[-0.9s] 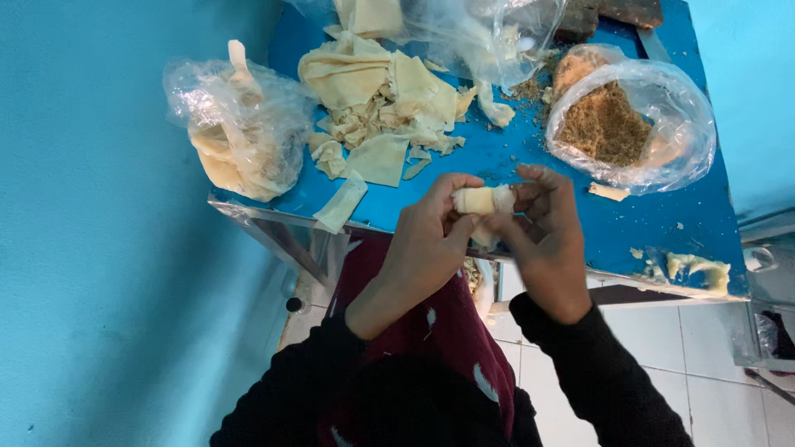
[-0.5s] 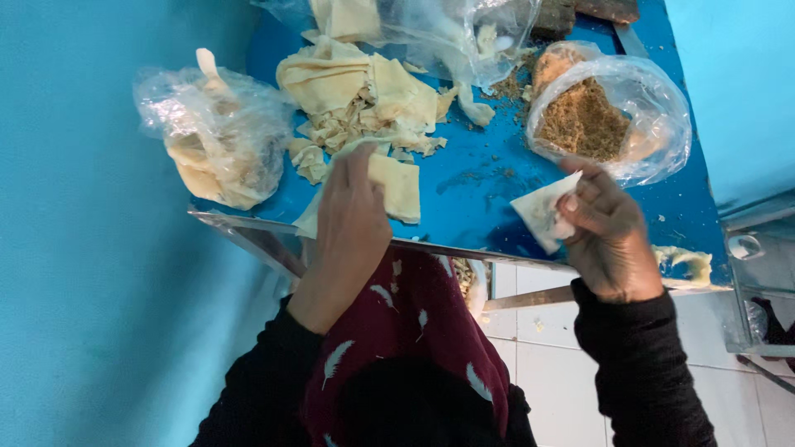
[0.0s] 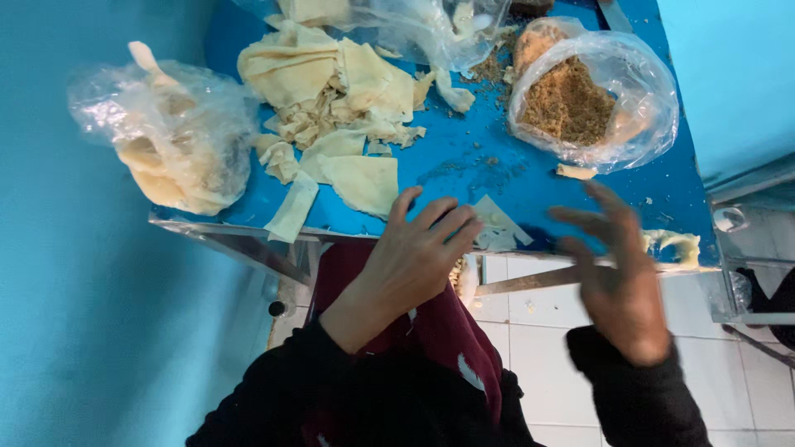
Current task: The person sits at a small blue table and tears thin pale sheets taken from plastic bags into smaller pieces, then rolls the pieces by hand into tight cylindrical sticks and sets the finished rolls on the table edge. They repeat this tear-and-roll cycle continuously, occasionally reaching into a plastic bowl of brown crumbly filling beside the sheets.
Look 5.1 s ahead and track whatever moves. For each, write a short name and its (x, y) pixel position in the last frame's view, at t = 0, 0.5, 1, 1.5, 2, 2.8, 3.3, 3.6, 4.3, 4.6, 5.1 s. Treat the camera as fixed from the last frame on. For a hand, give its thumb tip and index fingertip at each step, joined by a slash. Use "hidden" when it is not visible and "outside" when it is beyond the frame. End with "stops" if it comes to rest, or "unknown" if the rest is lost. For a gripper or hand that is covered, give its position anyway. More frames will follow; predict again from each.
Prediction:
small crumpled pastry scrap: (281, 160) (281, 160) (281, 160) (281, 160) (281, 160) (252, 126) (391, 153) (423, 139) (365, 125) (370, 127) (470, 222)
left hand: (460, 245)/(479, 222) (466, 243)/(476, 226) (458, 253)/(473, 231) (447, 250)/(464, 225) (445, 248)/(449, 234) (425, 233)/(431, 220) (380, 166)/(350, 139) (398, 132)/(405, 124) (335, 129)/(342, 113) (350, 136)/(350, 128) (458, 208)/(458, 184)
right hand: (573, 248)/(592, 193) (709, 305)/(671, 282) (709, 290)/(667, 273) (509, 213)/(465, 188) (491, 159)/(470, 146) (248, 115)/(226, 83) (395, 141)/(398, 94) (441, 132)/(447, 88) (379, 99)/(383, 55) (381, 99)/(362, 57) (478, 213)/(475, 162)

